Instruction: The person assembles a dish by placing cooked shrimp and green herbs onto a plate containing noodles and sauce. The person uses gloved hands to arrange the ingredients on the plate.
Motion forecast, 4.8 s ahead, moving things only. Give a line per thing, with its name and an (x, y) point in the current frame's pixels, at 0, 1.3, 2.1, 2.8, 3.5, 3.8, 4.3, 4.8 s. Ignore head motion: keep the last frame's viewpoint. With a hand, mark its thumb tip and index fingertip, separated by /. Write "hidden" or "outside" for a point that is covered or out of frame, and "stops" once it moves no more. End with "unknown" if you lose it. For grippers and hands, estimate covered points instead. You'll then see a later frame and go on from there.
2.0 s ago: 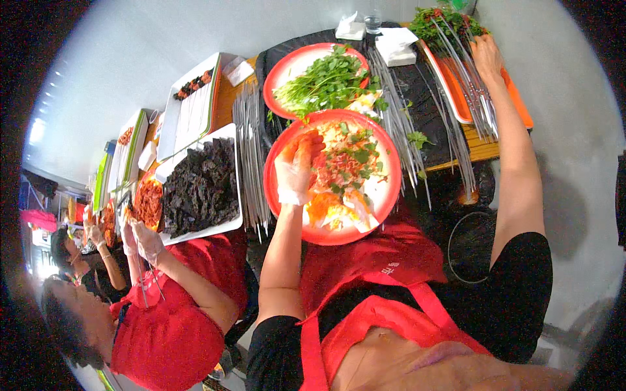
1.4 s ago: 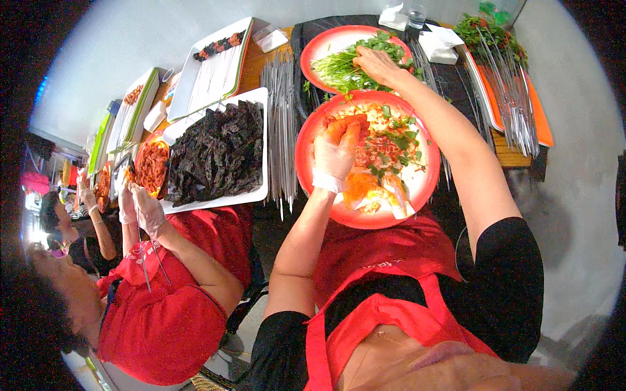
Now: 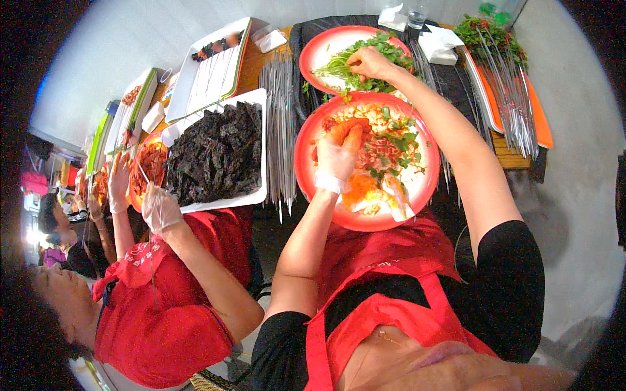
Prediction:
bunch of cilantro sprigs: hidden (349, 66) (348, 72) (339, 38) (365, 37) (362, 40) (327, 20) (369, 56)
left hand: (357, 129)/(360, 124) (351, 74)/(354, 77) (356, 82)/(362, 79) (323, 65)/(329, 66) (354, 67)/(357, 67) (345, 67)/(347, 66) (329, 48)/(338, 47) (364, 63)/(359, 63)
right hand: (351, 70)/(349, 67) (373, 73)/(364, 68) (375, 83)/(362, 75) (403, 65)/(401, 64) (361, 60)/(361, 63) (381, 51)/(380, 55) (398, 61)/(406, 63) (381, 54)/(378, 45)

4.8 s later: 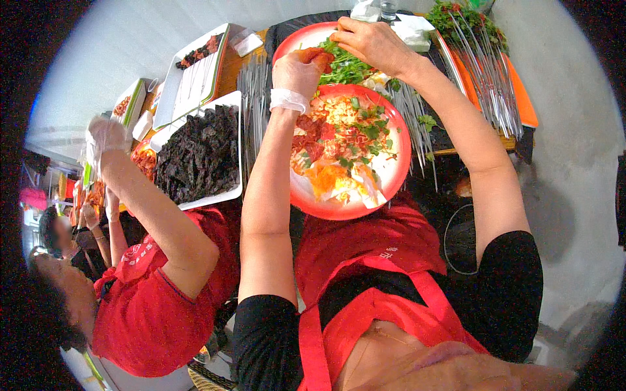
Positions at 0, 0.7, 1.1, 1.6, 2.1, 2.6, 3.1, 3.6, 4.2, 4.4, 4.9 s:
bunch of cilantro sprigs: (331, 49) (327, 62) (314, 53) (312, 74) (321, 64) (331, 72) (323, 69) (319, 72) (298, 66) (294, 70) (316, 84)
left hand: (326, 56)/(322, 57) (328, 36)/(334, 39) (300, 36)/(309, 31) (296, 49)/(307, 49) (319, 71)/(324, 69) (317, 75)/(318, 74) (316, 70)/(319, 67) (308, 72)/(310, 67) (296, 70)/(297, 67) (287, 71)/(287, 67) (291, 92)/(287, 87)
right hand: (341, 46)/(337, 37) (322, 19)/(325, 27) (328, 35)/(325, 39) (329, 81)/(330, 84) (334, 68)/(336, 61) (349, 81)/(353, 75) (336, 67)/(333, 64) (340, 69)/(338, 61) (310, 69)/(311, 72) (302, 72)/(303, 74) (302, 86)/(302, 84)

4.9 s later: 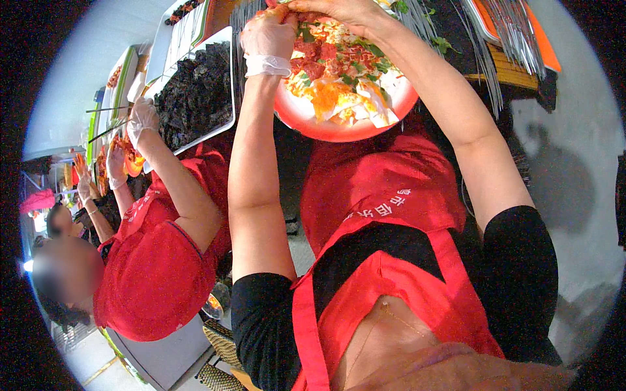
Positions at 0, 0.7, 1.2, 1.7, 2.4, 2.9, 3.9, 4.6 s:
bunch of cilantro sprigs: (311, 4) (348, 23) (354, 23) (358, 32) (368, 37) (365, 55) (341, 42) (352, 33)
slice of red marinated meat: hidden (313, 56) (305, 47) (283, 37) (304, 26) (307, 29) (323, 42) (327, 43)
left hand: (285, 16)/(281, 13) (309, 60)/(311, 54) (302, 56)/(305, 45) (285, 32)/(287, 32) (304, 22)/(311, 19) (304, 26)/(306, 20) (319, 26)/(334, 24) (328, 38)/(332, 28)
right hand: (293, 2)/(293, 1) (365, 10)/(362, 9) (369, 15)/(364, 13) (377, 21)/(370, 18) (388, 29)/(381, 23) (382, 48)/(375, 44) (362, 37)/(348, 32) (432, 33)/(420, 17)

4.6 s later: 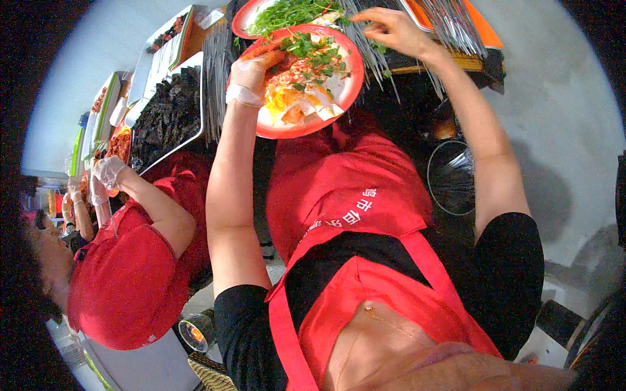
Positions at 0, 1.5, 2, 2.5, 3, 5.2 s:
bunch of cilantro sprigs: (298, 46) (313, 46) (315, 42) (317, 48) (316, 47) (299, 46)
slice of red marinated meat: (278, 57) (292, 50) (295, 44) (297, 49) (300, 54) (280, 48)
flat metal skewer: hidden (342, 33) (351, 36) (356, 41) (358, 45) (364, 84)
left hand: (278, 52)/(282, 44) (290, 46)/(296, 37) (294, 44)/(297, 33) (293, 49)/(298, 40) (290, 47)/(299, 44) (272, 43)/(267, 36)
right hand: (368, 35)/(356, 24) (335, 37)/(322, 27) (338, 41)/(330, 32) (337, 47)/(328, 38) (345, 49)/(336, 39) (314, 60)/(317, 58)

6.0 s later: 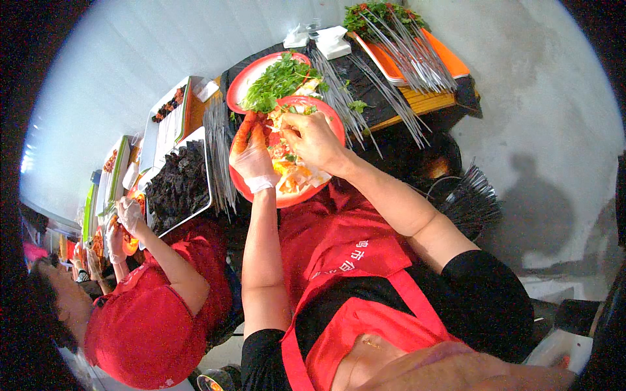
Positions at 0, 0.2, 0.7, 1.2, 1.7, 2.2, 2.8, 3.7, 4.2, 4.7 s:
bunch of cilantro sprigs: (278, 115) (280, 113) (281, 107) (291, 106) (399, 14) (407, 16) hidden hidden hidden hidden
slice of red marinated meat: (264, 119) (267, 118) (271, 115) (344, 41) (392, 6) (406, 12) hidden hidden hidden hidden
flat metal skewer: (318, 147) (320, 144) (320, 140) (318, 121) (416, 42) (424, 45) hidden hidden hidden hidden
bunch of cilantro sprigs: hidden hidden hidden hidden hidden hidden hidden (274, 74) (227, 92) (230, 109)
left hand: (258, 124)/(251, 114) (263, 122)/(258, 113) (271, 120)/(267, 111) (255, 108)/(249, 102) (257, 112)/(256, 109) (263, 116)/(264, 113) (256, 120)/(260, 118) (242, 130)/(246, 125) (249, 108)/(254, 108) (230, 114)/(235, 112)
right hand: (285, 130)/(286, 131) (289, 127)/(290, 127) (292, 124)/(293, 126) (316, 122)/(310, 112) (416, 28)/(413, 28) (424, 34)/(422, 34) (397, 24)/(398, 23) (279, 69)/(280, 67) (249, 97)/(252, 99) (254, 74)/(255, 75)

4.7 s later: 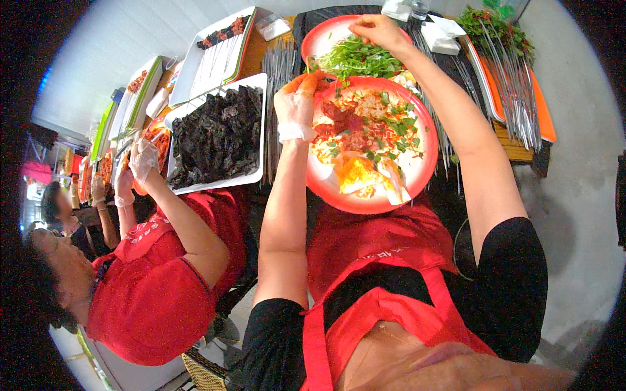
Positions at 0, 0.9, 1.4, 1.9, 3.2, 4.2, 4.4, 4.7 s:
bunch of cilantro sprigs: (315, 70) (294, 63) (296, 53) (337, 60) (330, 46) (358, 110) (347, 116) (345, 126)
left hand: (314, 77)/(319, 76) (302, 77)/(307, 74) (302, 63)/(307, 61) (329, 61)/(337, 59) (312, 65)/(322, 64) (361, 78)/(367, 82) (349, 75)/(356, 76) (333, 75)/(345, 74)
right hand: (349, 33)/(348, 35) (342, 48)/(339, 42) (357, 40)/(351, 37) (355, 59)/(343, 53) (388, 22)/(386, 15) (360, 63)/(367, 75) (359, 60)/(363, 62) (363, 123)/(339, 115)

